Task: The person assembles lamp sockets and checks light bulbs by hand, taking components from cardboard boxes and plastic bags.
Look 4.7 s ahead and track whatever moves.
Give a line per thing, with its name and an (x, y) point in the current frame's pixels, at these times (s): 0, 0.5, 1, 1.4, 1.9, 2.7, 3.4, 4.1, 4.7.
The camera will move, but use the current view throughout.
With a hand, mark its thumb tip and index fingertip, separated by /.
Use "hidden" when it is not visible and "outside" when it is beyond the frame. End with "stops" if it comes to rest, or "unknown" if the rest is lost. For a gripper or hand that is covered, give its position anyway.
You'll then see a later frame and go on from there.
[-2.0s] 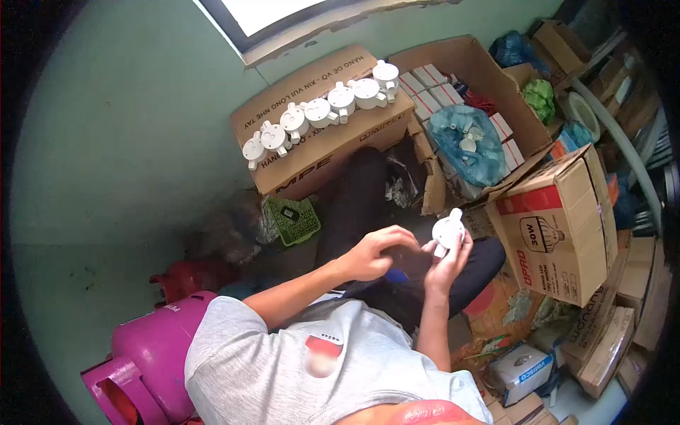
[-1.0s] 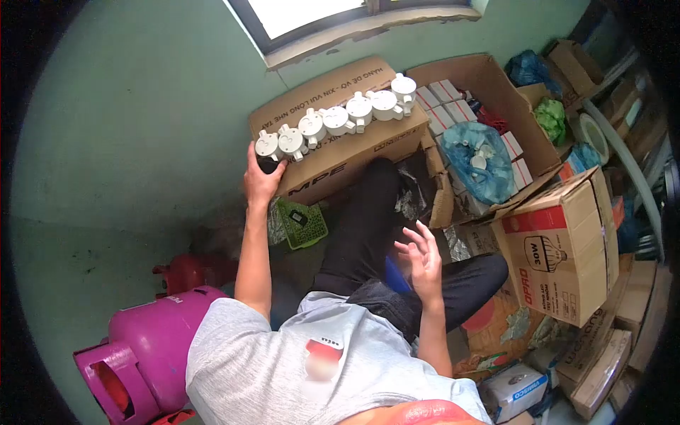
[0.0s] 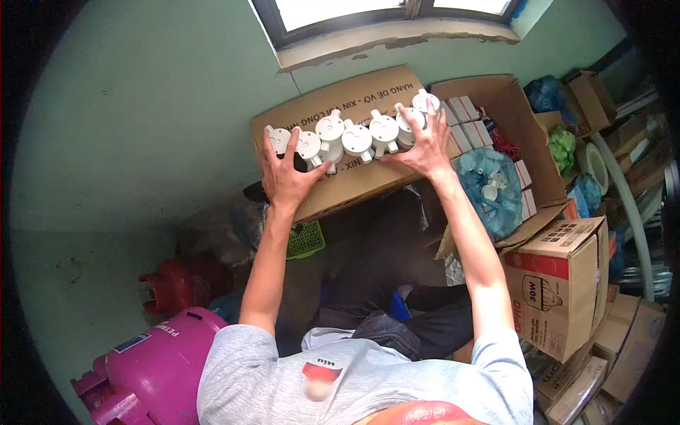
black cloth: (257, 191) (254, 174) (280, 197) (361, 244) (309, 250) (360, 223) (518, 304) (492, 323) (484, 297)
white round junction box: hidden hidden hidden hidden hidden (518, 214) (518, 248) (513, 308) (503, 305)
white round junction box: (278, 139) (278, 123) stops
white round junction box: (307, 145) (306, 126) stops
white round junction box: (329, 129) (330, 112) stops
white round junction box: (357, 138) (351, 132) (343, 128) stops
white round junction box: (384, 129) (375, 116) stops
left hand: (328, 167)/(299, 129) (326, 147)/(293, 113) (275, 164)/(260, 154) (371, 224)/(369, 218) (312, 258)/(310, 244) (359, 229)/(361, 215) (491, 325)/(518, 323) (465, 316)/(494, 318) (470, 288)/(500, 279)
right hand: (387, 159)/(400, 108) (373, 143)/(399, 102) (423, 152)/(452, 129) (504, 196)/(506, 193) (488, 224)/(494, 213) (517, 219)/(526, 214) (526, 295)/(534, 273) (532, 317)/(529, 279) (527, 307)/(522, 288)

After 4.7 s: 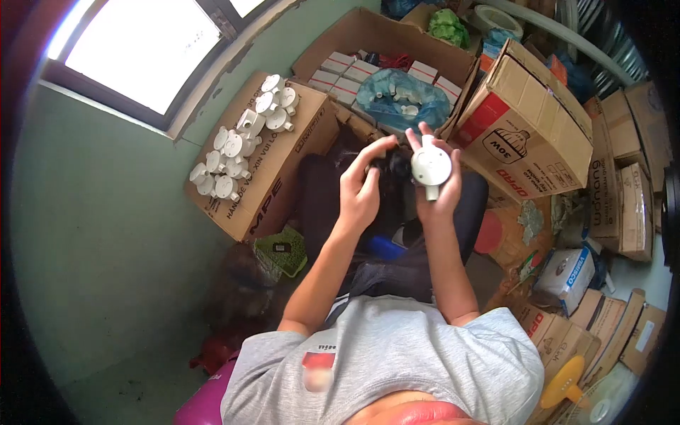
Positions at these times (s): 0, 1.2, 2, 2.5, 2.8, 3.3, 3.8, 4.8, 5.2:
black cloth: (395, 170) (444, 211) (408, 187) (414, 184) (421, 194) (337, 207) (247, 181) (418, 184) (420, 127)
white round junction box: (431, 166) (443, 162) (441, 166) (430, 161) (441, 149) (356, 171) (228, 172) (229, 176) (181, 176)
left hand: (377, 173)/(393, 144) (410, 213)/(439, 194) (387, 188)/(405, 167) (389, 196)/(412, 181) (396, 215)/(417, 204) (341, 192)/(334, 180) (236, 161)/(226, 161) (241, 176)/(230, 164) (166, 173)/(169, 172)
right hand: (460, 150)/(433, 137) (468, 149)/(462, 135) (472, 152)/(450, 138) (459, 147)/(440, 129) (468, 140)/(456, 121) (374, 165)/(372, 145) (370, 185)/(362, 174) (432, 165)/(419, 169) (413, 103)/(419, 104)

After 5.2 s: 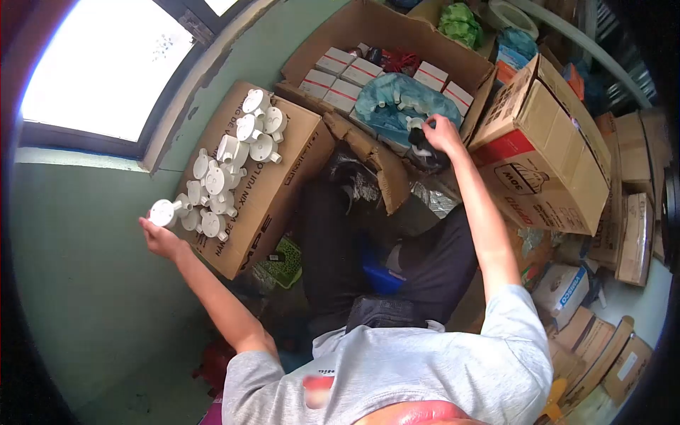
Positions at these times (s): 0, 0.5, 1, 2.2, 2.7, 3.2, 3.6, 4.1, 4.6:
black cloth: (427, 151) (419, 143) (420, 146) (415, 246) (409, 253) (397, 261) (419, 280) (406, 298) (404, 252)
white round junction box: (163, 212) (179, 193) stops
white round junction box: hidden (417, 120) (422, 128) (421, 244) (430, 250) (418, 248) (428, 251) (442, 250) (434, 240)
left hand: (146, 216)/(150, 210) (180, 209)/(173, 206) (217, 209)/(216, 201) (400, 255)/(418, 225) (392, 263)/(407, 235) (417, 275)/(418, 234) (425, 290)/(436, 275) (417, 304)/(423, 294) (394, 252)/(397, 228)
right hand: (421, 123)/(428, 123) (417, 124)/(431, 130) (423, 130)/(433, 133) (422, 241)/(432, 226) (434, 257)/(439, 242) (432, 247)/(435, 240) (432, 241)/(431, 231) (433, 262)/(430, 255) (428, 241)/(429, 236)

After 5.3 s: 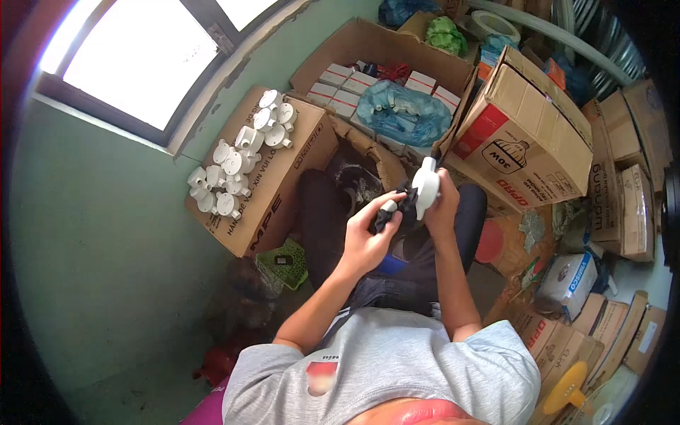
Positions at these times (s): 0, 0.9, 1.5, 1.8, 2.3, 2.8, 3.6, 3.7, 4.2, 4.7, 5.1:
black cloth: (397, 210) (422, 239) (328, 225) (225, 190) (292, 203) (361, 160) (376, 160) (396, 166) (431, 195) (442, 211) (421, 178)
white round junction box: (426, 186) (435, 183) (345, 197) (209, 162) (210, 156) stops
white round junction box: hidden hidden hidden hidden hidden hidden (401, 169) (406, 194) (427, 190) (452, 185) (437, 194)
left hand: (400, 216)/(401, 197) (411, 243)/(427, 208) (337, 222)/(331, 205) (215, 173)/(202, 173) (299, 187)/(300, 181) (369, 154)/(371, 154) (371, 151)/(369, 141) (396, 164)/(393, 144) (427, 208)/(427, 179) (427, 232)/(451, 205) (422, 197)/(411, 163)
right hand: (424, 183)/(430, 181) (425, 193)/(427, 179) (361, 200)/(362, 188) (389, 199)/(387, 193) (409, 168)/(409, 165) (407, 118)/(415, 110) (405, 162)/(396, 168) (408, 179)/(400, 176) (450, 197)/(425, 181) (483, 188)/(448, 158) (454, 187)/(425, 169)

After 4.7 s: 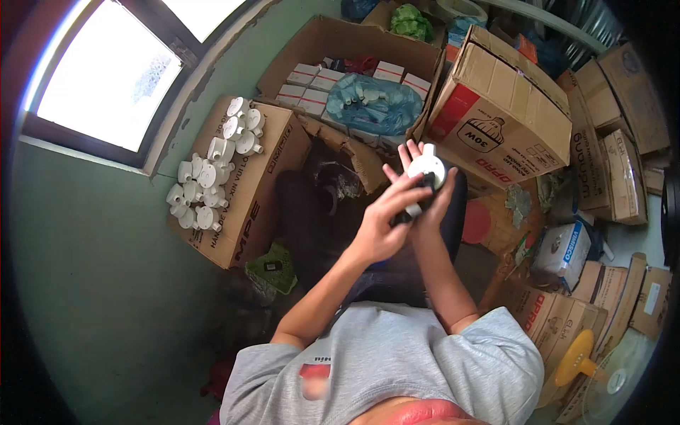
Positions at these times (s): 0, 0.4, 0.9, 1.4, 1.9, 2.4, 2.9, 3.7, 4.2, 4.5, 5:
black cloth: (418, 198) (392, 166) (404, 190) (379, 180) (392, 184) (395, 177) (295, 185) (196, 199) (343, 183) (332, 160) (338, 156)
white round junction box: (426, 170) (412, 180) (404, 184) (396, 189) (405, 178) (414, 165) (365, 195) (180, 174) stops
left hand: (406, 221)/(426, 190) (395, 186)/(380, 153) (402, 199)/(413, 165) (383, 198)/(393, 168) (390, 201)/(398, 169) (387, 213)/(402, 184) (357, 229)/(347, 197) (179, 188)/(170, 191) (342, 172)/(337, 159) (327, 155)/(328, 152) (336, 153)/(335, 148)
right hand: (459, 169)/(420, 143) (429, 171)/(398, 157) (433, 164)/(400, 158) (409, 167)/(388, 159) (417, 162)/(387, 144) (425, 154)/(404, 147) (377, 168)/(359, 164) (360, 192)/(357, 177) (349, 183)/(341, 178) (355, 126)/(355, 130) (356, 93)/(361, 93)

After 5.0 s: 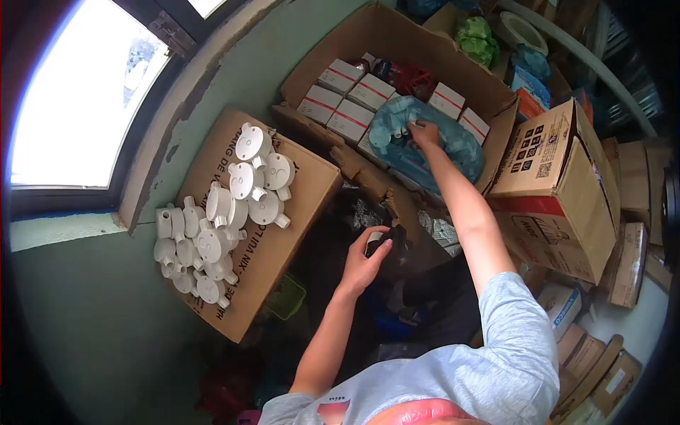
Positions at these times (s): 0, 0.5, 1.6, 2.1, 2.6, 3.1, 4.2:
black cloth: (391, 244) (376, 239) (480, 349) (480, 350) (482, 356) (490, 352) (441, 358)
white round junction box: hidden (436, 156) (468, 351) (488, 346) (492, 344) (488, 343) (454, 325)
left hand: (389, 241)/(387, 229) (376, 235)/(376, 225) (451, 365)/(478, 357) (462, 368)/(480, 365) (460, 372)/(488, 369) (467, 369)/(496, 359) (422, 370)/(440, 371)
right hand: (409, 125)/(414, 124) (448, 173)/(441, 177) (500, 332)/(480, 334) (516, 335)/(496, 317) (514, 337)/(483, 337) (513, 330)/(486, 316) (476, 312)/(455, 313)

